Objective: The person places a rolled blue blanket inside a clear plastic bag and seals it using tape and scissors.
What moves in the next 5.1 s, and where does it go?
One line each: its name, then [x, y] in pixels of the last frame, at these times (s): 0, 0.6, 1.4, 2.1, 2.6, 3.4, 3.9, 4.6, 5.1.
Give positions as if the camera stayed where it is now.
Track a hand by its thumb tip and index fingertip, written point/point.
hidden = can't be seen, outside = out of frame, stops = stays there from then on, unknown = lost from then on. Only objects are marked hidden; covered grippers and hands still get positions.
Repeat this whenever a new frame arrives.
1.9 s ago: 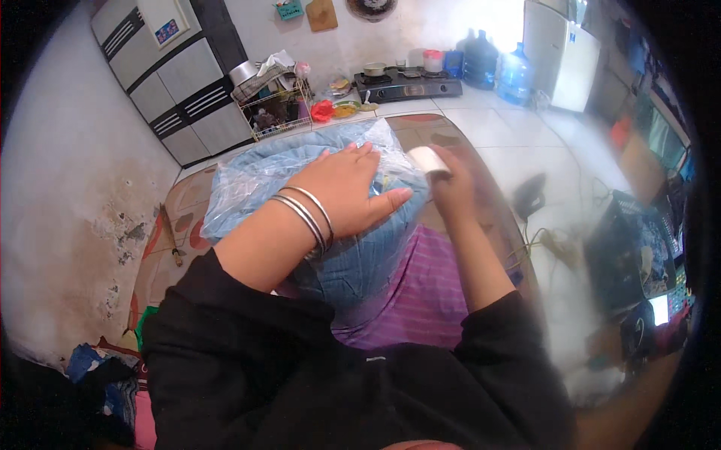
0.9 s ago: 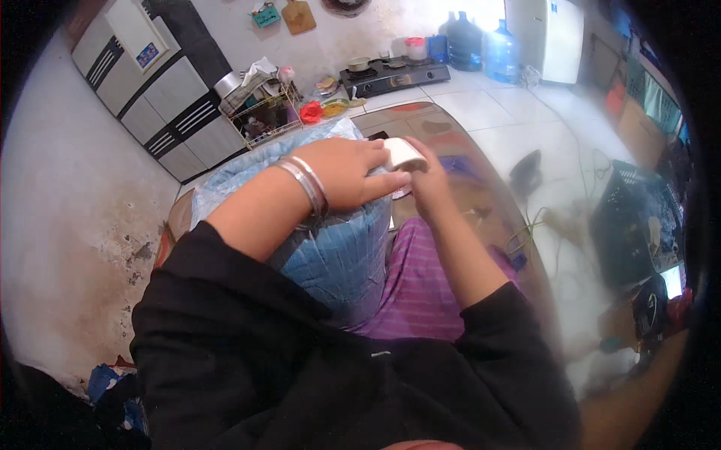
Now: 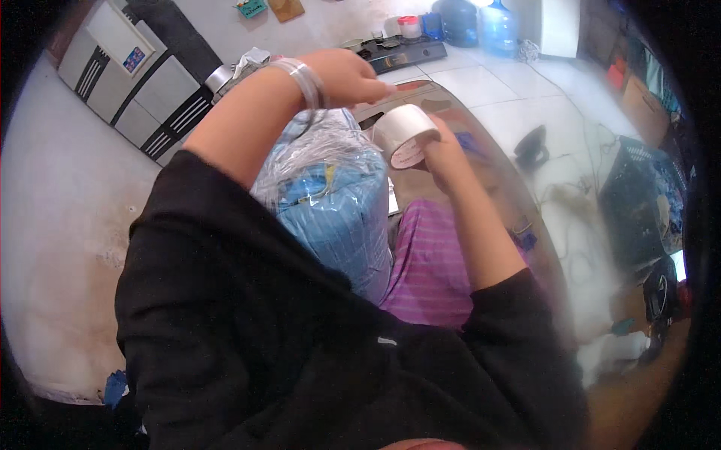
clear tape roll: [406, 136] [409, 128] [411, 122] [417, 117] [423, 118] [426, 119] [425, 119] [437, 114] [318, 25]
black-handled scissors: hidden hidden hidden hidden [434, 187] [402, 169] [404, 163] [403, 158] [426, 264]
left hand: [393, 99]/[368, 102] [407, 99]/[397, 104] [424, 95]/[416, 97] [424, 90]/[417, 97] [422, 91]/[419, 99] [419, 93]/[415, 100] [423, 93]/[420, 101] [427, 93]/[418, 99] outside
right hand: [413, 135]/[409, 117] [533, 226]/[539, 214] [542, 361]/[552, 360] [579, 279]/[581, 287] [446, 204]/[456, 246] [401, 176]/[417, 221] [402, 170]/[422, 213] [405, 169]/[417, 207] [453, 303]/[458, 300]

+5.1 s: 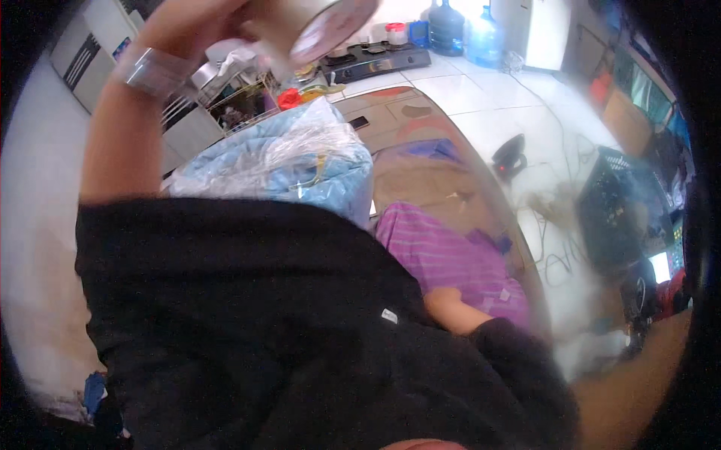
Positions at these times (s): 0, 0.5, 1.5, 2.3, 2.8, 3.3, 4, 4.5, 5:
clear tape roll: [315, 25] [219, 377] [302, 388] [333, 389] [335, 383] [314, 403] [298, 388] [291, 387] [285, 386]
black-handled scissors: [404, 264] [408, 310] stops
left hand: outside [190, 383]/[190, 378] [272, 387]/[278, 375] [321, 369]/[339, 334] [316, 362]/[321, 356] [276, 388]/[275, 386] [265, 375]/[265, 372] [257, 375]/[258, 373] [253, 375]/[254, 372]
right hand: [430, 306]/[435, 302] [400, 109]/[377, 95] [342, 402]/[284, 344] [335, 396]/[282, 380] [340, 390]/[289, 373] [358, 253]/[343, 180] [386, 182]/[372, 164] [369, 157]/[371, 150] [382, 179]/[372, 162]

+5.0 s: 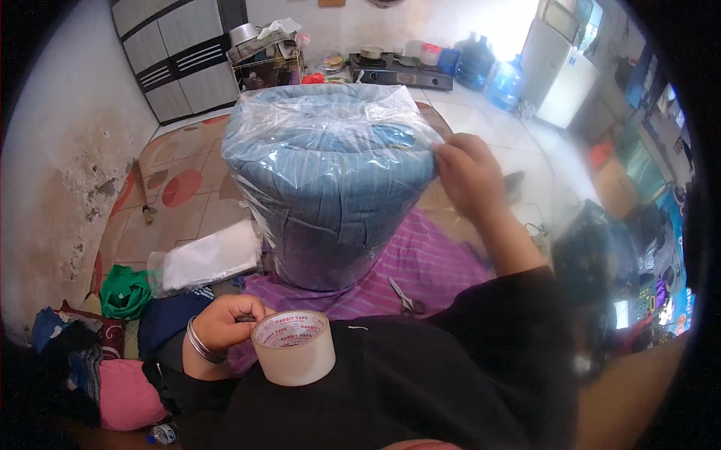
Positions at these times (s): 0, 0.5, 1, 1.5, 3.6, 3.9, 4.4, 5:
clear tape roll: [294, 346] [296, 344] [298, 338] [329, 315] [187, 343] [194, 339] [165, 324] [213, 295]
rolled blue blanket in clear plastic bag: [329, 180] [329, 180] [329, 180] [329, 180] [329, 180] [313, 186] [316, 175] [319, 171]
left hand: [260, 330]/[261, 327] [261, 323]/[263, 324] [267, 320]/[267, 321] [284, 301]/[286, 300] [178, 309]/[152, 298] [160, 321]/[137, 307] [154, 292]/[134, 280] [192, 233]/[167, 226]
right hand: [442, 161]/[439, 145] [446, 188]/[439, 155] [429, 163]/[427, 144] [443, 197]/[448, 162] [295, 256]/[276, 196] [233, 157]/[240, 124] [238, 127]/[259, 126] [273, 138]/[285, 119]

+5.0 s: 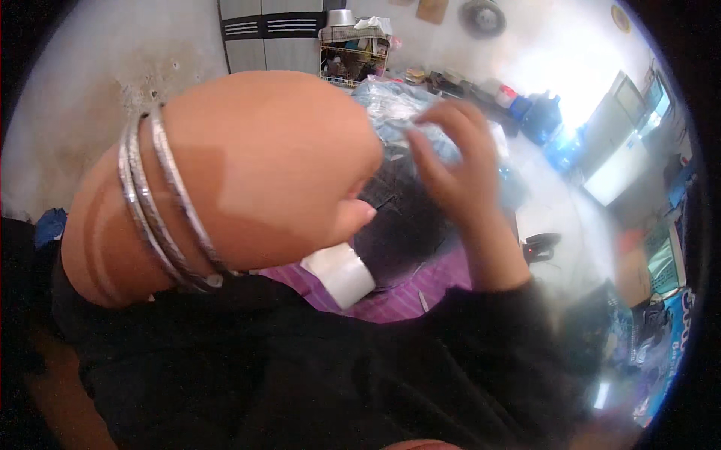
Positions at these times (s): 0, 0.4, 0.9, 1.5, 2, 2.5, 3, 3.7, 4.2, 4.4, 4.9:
clear tape roll: [342, 276] [380, 292] [417, 274] [466, 118] [457, 99] [460, 117] [485, 122] [489, 122] [492, 125] stops
left hand: [336, 206]/[304, 189] [434, 172]/[399, 146] [370, 74]/[327, 51] [318, 120]/[314, 117] [331, 100]/[329, 99] [333, 109]/[332, 106] [353, 104]/[345, 99] [358, 104]/[339, 107] [340, 105]/[334, 118] [343, 106]/[337, 117] [338, 115]/[329, 129]
right hand: [407, 139]/[420, 125] [405, 329]/[409, 268] [424, 298]/[417, 224] [475, 108]/[467, 60] [458, 82]/[458, 50] [467, 111]/[462, 72] [487, 102]/[489, 74] [488, 96]/[487, 82] [489, 99]/[489, 88] stops

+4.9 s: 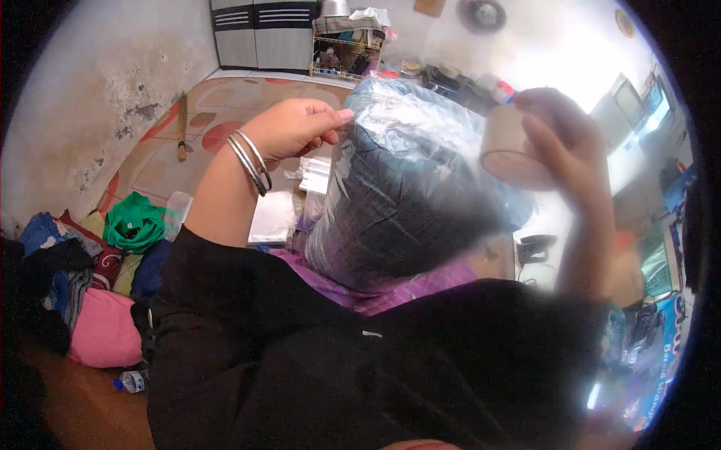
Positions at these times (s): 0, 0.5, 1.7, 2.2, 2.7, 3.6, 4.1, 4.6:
clear tape roll: [522, 147] [520, 146] [523, 148] [527, 153] [521, 161] [518, 147] [562, 174] [543, 187]
rolled blue blanket in clear plastic bag: [408, 183] [408, 183] [408, 183] [408, 183] [408, 183] [414, 187] [425, 193] [422, 191]
left hand: [350, 114]/[338, 128] [340, 115]/[332, 128] [336, 123]/[333, 119] [366, 138]/[363, 93] [381, 171]/[371, 101] [401, 158]/[404, 123] [412, 168]/[412, 141] [443, 118]/[438, 99]
right hand: [525, 123]/[521, 105] [524, 121]/[521, 105] [523, 123]/[518, 105] [526, 130]/[522, 109] [520, 178]/[521, 114] [543, 166]/[542, 112] [583, 179]/[566, 128] [564, 199]/[548, 144]

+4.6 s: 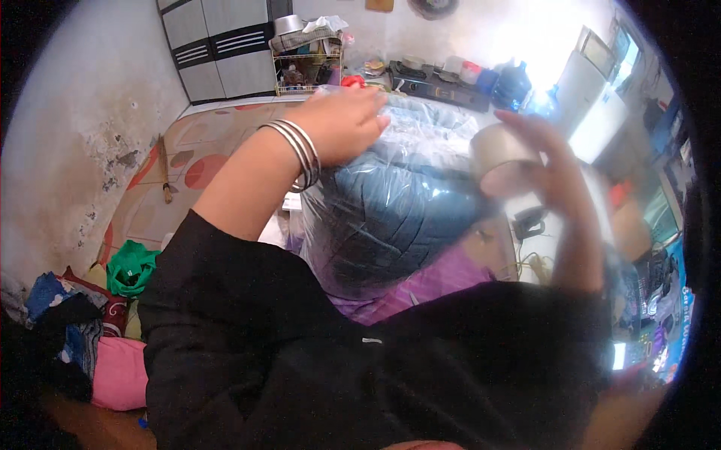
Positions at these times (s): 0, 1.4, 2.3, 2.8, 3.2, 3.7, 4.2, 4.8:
clear tape roll: [506, 161] [529, 173] [538, 186] [517, 199] [483, 215] [482, 214] [485, 214] [450, 197]
rolled blue blanket in clear plastic bag: [389, 191] [398, 193] hidden hidden [407, 191] [412, 191] [406, 188] [394, 188]
left hand: [384, 116]/[382, 97] [368, 140]/[365, 106] unknown
right hand: [532, 167]/[502, 114] [550, 172]/[536, 134] [559, 186]/[549, 154] [531, 203]/[524, 174] [491, 216]/[489, 190] [489, 216]/[488, 191] [487, 219]/[486, 192] [469, 204]/[474, 173]

